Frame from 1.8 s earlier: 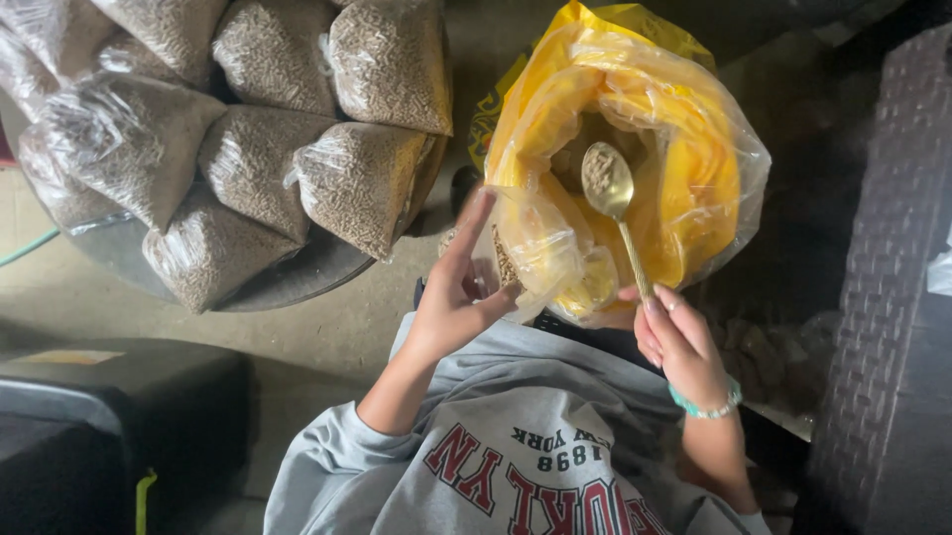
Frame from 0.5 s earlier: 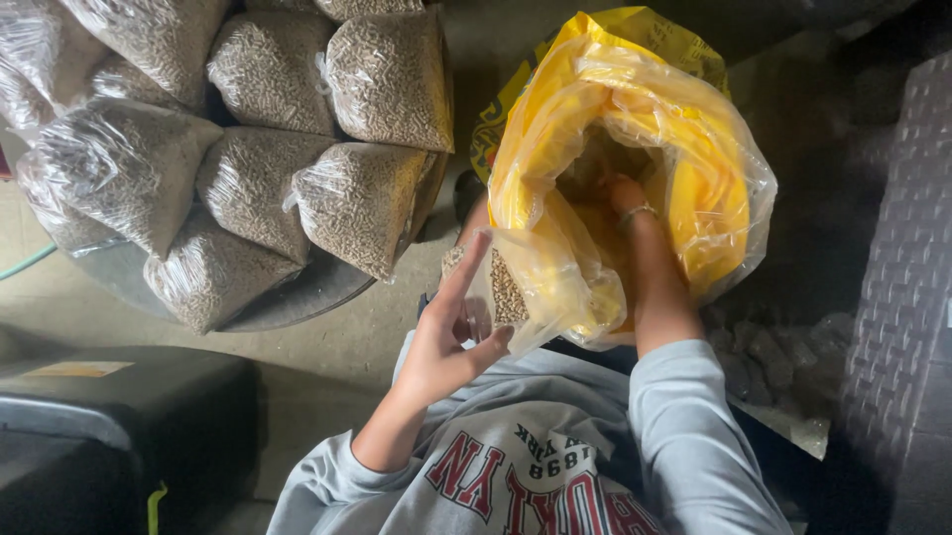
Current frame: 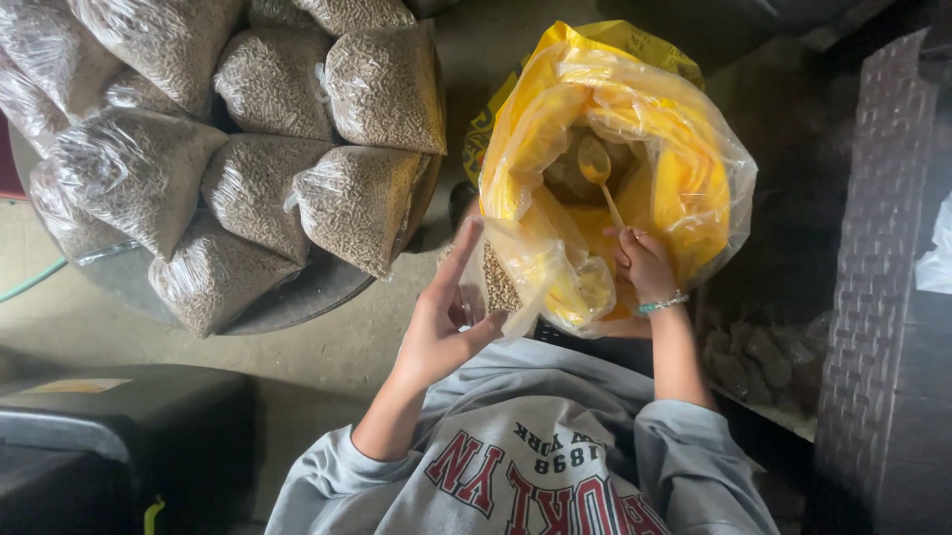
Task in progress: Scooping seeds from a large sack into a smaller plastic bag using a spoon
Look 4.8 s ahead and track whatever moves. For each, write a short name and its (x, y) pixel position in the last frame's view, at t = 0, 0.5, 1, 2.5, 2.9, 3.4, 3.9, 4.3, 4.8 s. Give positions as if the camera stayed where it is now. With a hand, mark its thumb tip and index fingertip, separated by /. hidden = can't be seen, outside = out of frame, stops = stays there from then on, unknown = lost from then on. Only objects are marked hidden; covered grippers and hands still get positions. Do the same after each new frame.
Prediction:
gold metal spoon: (605, 189) (618, 192) (571, 253) (596, 184) (613, 203) (617, 214) (591, 293) hidden hidden
small open clear plastic bag: (509, 276) (509, 282) (506, 266) (500, 278) (508, 278) (514, 279) (518, 272) (502, 276) (490, 271)
left hand: (498, 315)/(468, 221) (501, 319)/(468, 222) (497, 305)/(461, 209) (501, 305)/(486, 222) (507, 311)/(498, 220) (508, 308)/(487, 210) (509, 309)/(488, 216) (469, 332)/(493, 257) (464, 317)/(488, 240)
right hand: (629, 226)/(608, 234) (648, 246)/(629, 248) (638, 314)/(621, 299) (616, 208)/(607, 218) (641, 249)/(623, 241) (657, 288)/(640, 267) (666, 319)/(645, 294) (633, 197)/(635, 190) (592, 198)/(596, 194)

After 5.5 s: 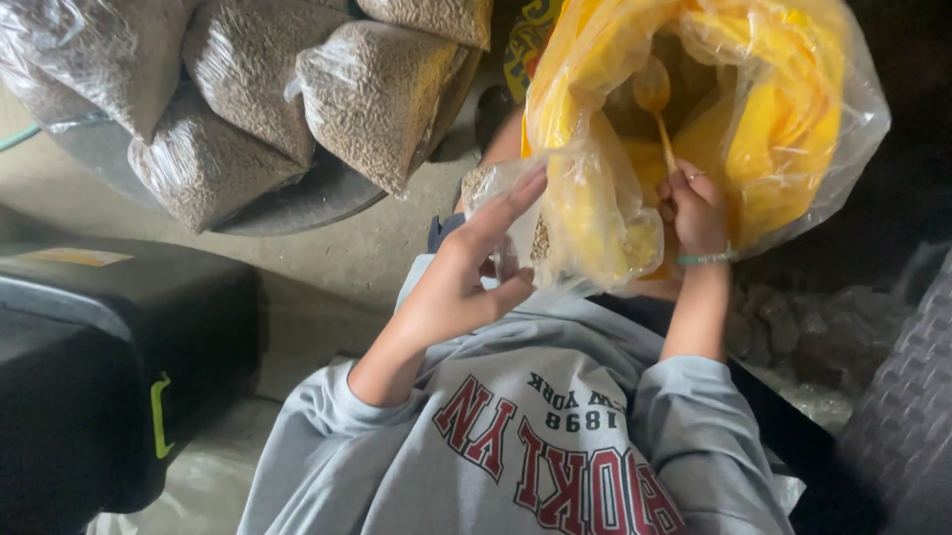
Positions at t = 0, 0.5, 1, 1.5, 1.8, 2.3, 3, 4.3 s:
gold metal spoon: (660, 125) (696, 211) (701, 199) hidden hidden hidden (668, 145) hidden
small open clear plastic bag: (541, 226) (550, 228) (551, 223) (550, 208) (554, 198) (550, 204) (560, 214) (545, 212)
left hand: (519, 282)/(544, 177) (541, 281)/(563, 186) (529, 281)/(545, 172) (516, 275)/(521, 163) (515, 260)/(514, 154) (523, 274)/(517, 156) (541, 265)/(541, 170) (501, 270)/(517, 164)
right hand: (676, 175)/(667, 171) (724, 316)/(714, 271) (731, 294)/(729, 258) (650, 148)/(652, 136) (649, 122)/(657, 108) (628, 138)/(628, 135) (691, 211)/(684, 189) (674, 170)/(681, 138)

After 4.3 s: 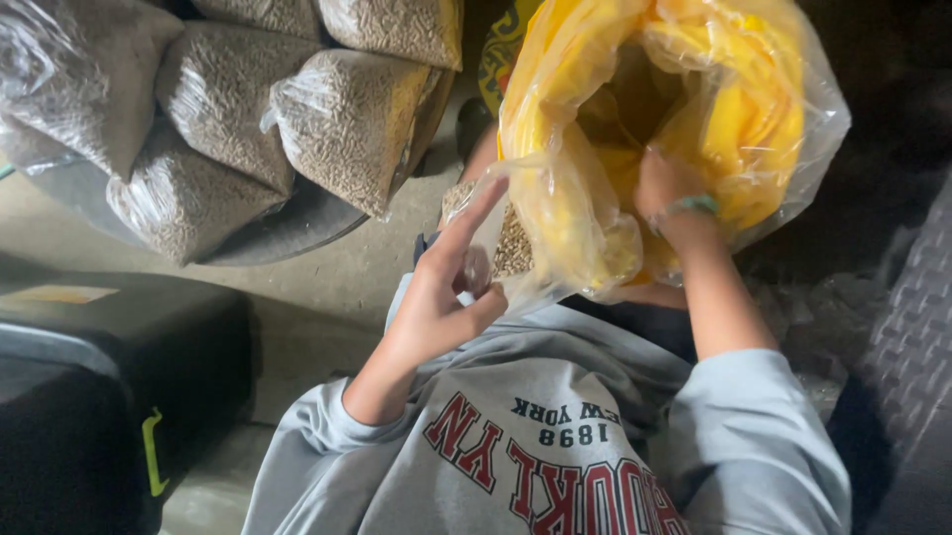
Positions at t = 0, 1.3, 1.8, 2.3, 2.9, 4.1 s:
gold metal spoon: hidden (609, 124) (670, 151) (609, 207) hidden (630, 132)
small open clear plastic bag: (521, 235) (523, 230) (523, 238) (508, 232) (517, 242) (503, 247)
left hand: (482, 293)/(490, 191) (484, 293)/(477, 179) (487, 294)/(478, 176) (477, 284)/(461, 158) (486, 298)/(476, 177) (472, 297)/(455, 176)
right hand: (654, 180)/(660, 148) (626, 157)/(623, 154) (682, 220)/(676, 200) (665, 275)/(651, 250) (606, 136)/(610, 119) (659, 181)/(638, 179)

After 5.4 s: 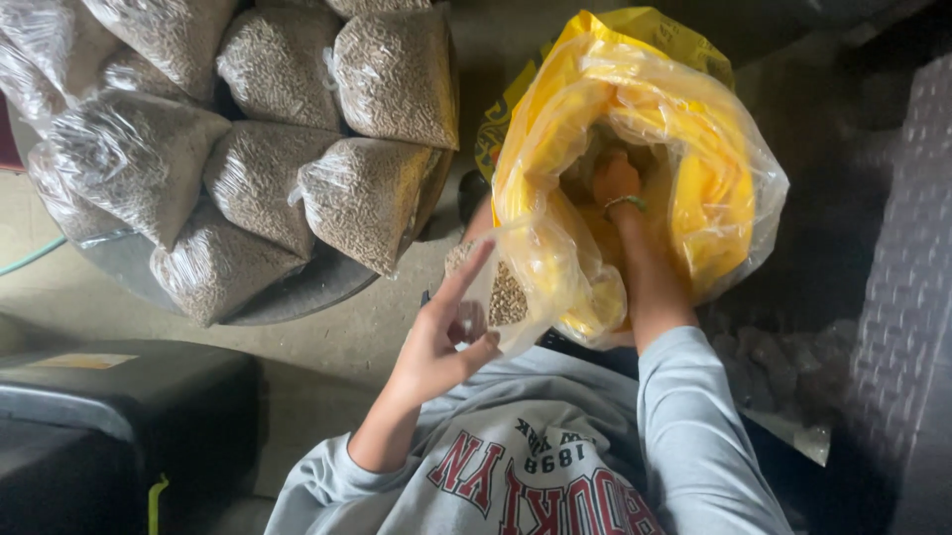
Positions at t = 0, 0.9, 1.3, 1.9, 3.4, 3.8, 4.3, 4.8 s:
gold metal spoon: hidden hidden (623, 185) (620, 226) hidden (600, 164) (609, 191) (618, 216)
small open clear plastic bag: (509, 285) (513, 286) (514, 305) (497, 306) (499, 288) (497, 307) (505, 319) (500, 317)
left hand: (494, 340)/(482, 236) (491, 339)/(489, 251) (493, 350)/(485, 248) (480, 338)/(456, 237) (470, 332)/(460, 244) (483, 349)/(474, 258) (478, 357)/(465, 262) (473, 355)/(454, 263)
right hand: (603, 166)/(611, 166) (581, 190)/(586, 192) (637, 225)/(622, 220) (649, 304)/(629, 278) (573, 187)/(568, 175) (602, 179)/(593, 181) (625, 232)/(614, 224) (640, 279)/(625, 256)

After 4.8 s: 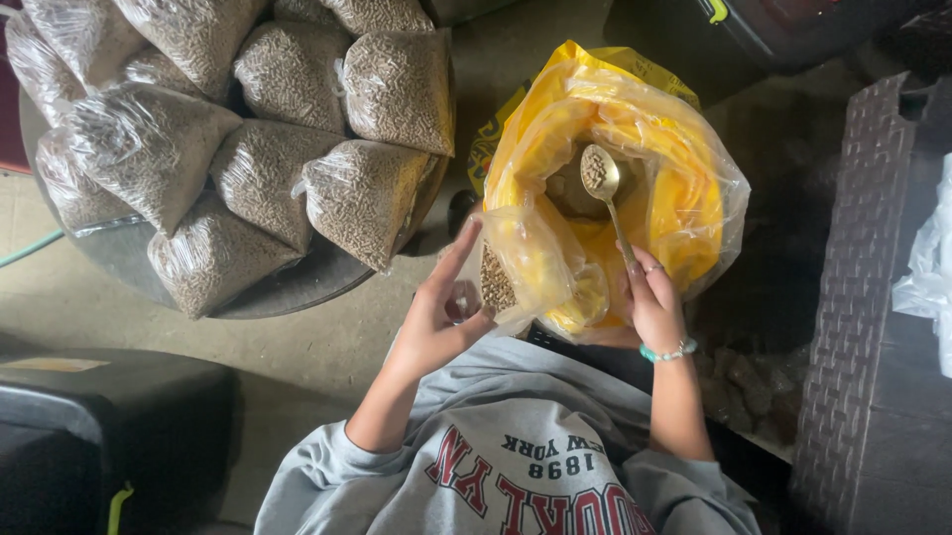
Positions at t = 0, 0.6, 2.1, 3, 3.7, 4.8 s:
gold metal spoon: (611, 210) (597, 223) (629, 239) hidden (596, 218) (628, 203)
right hand: (632, 267)/(618, 246) (638, 280)/(625, 261) (677, 313)/(663, 282) (569, 233)/(565, 228) (620, 252)/(609, 247) (650, 233)/(639, 238)

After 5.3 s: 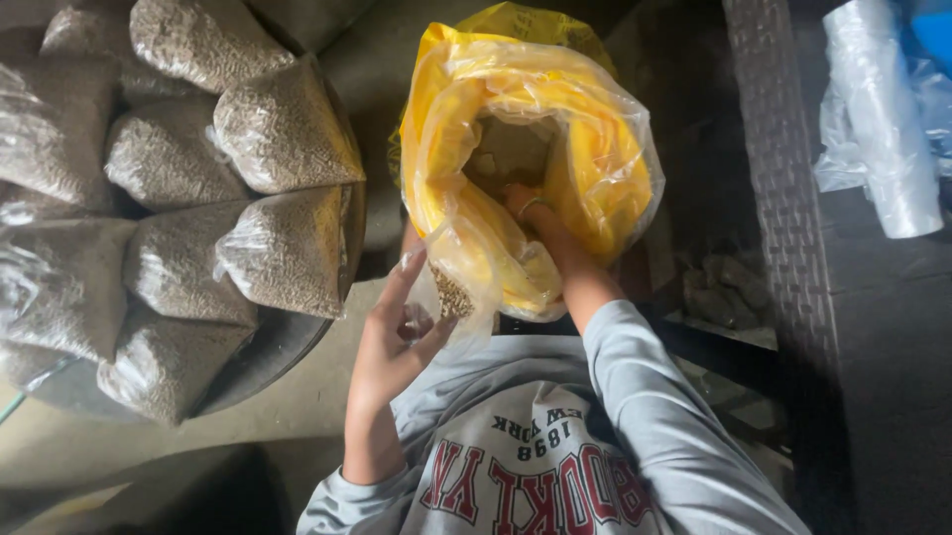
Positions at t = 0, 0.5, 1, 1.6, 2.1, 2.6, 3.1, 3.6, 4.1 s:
gold metal spoon: (528, 169) (520, 171) (517, 220) hidden hidden (509, 182) (529, 201) (486, 269) hidden
small open clear plastic bag: (451, 287) (425, 299) (412, 303) (413, 310) (413, 313) (418, 309) (407, 312) (413, 301) (401, 318)
left hand: (449, 317)/(419, 241) (422, 327)/(382, 249) (416, 334)/(362, 245) (417, 347)/(382, 270) (413, 349)/(379, 269) (414, 347)/(379, 274) (405, 346)/(358, 263) (412, 339)/(366, 263) (399, 364)/(369, 272)
right hand: (503, 199)/(504, 191) (539, 185)/(530, 186) (585, 271)/(562, 244) (546, 176)/(543, 169) (511, 198)/(506, 190) (527, 191)/(522, 190) (566, 231)/(555, 222) (571, 304)/(538, 282) (553, 185)/(550, 176)

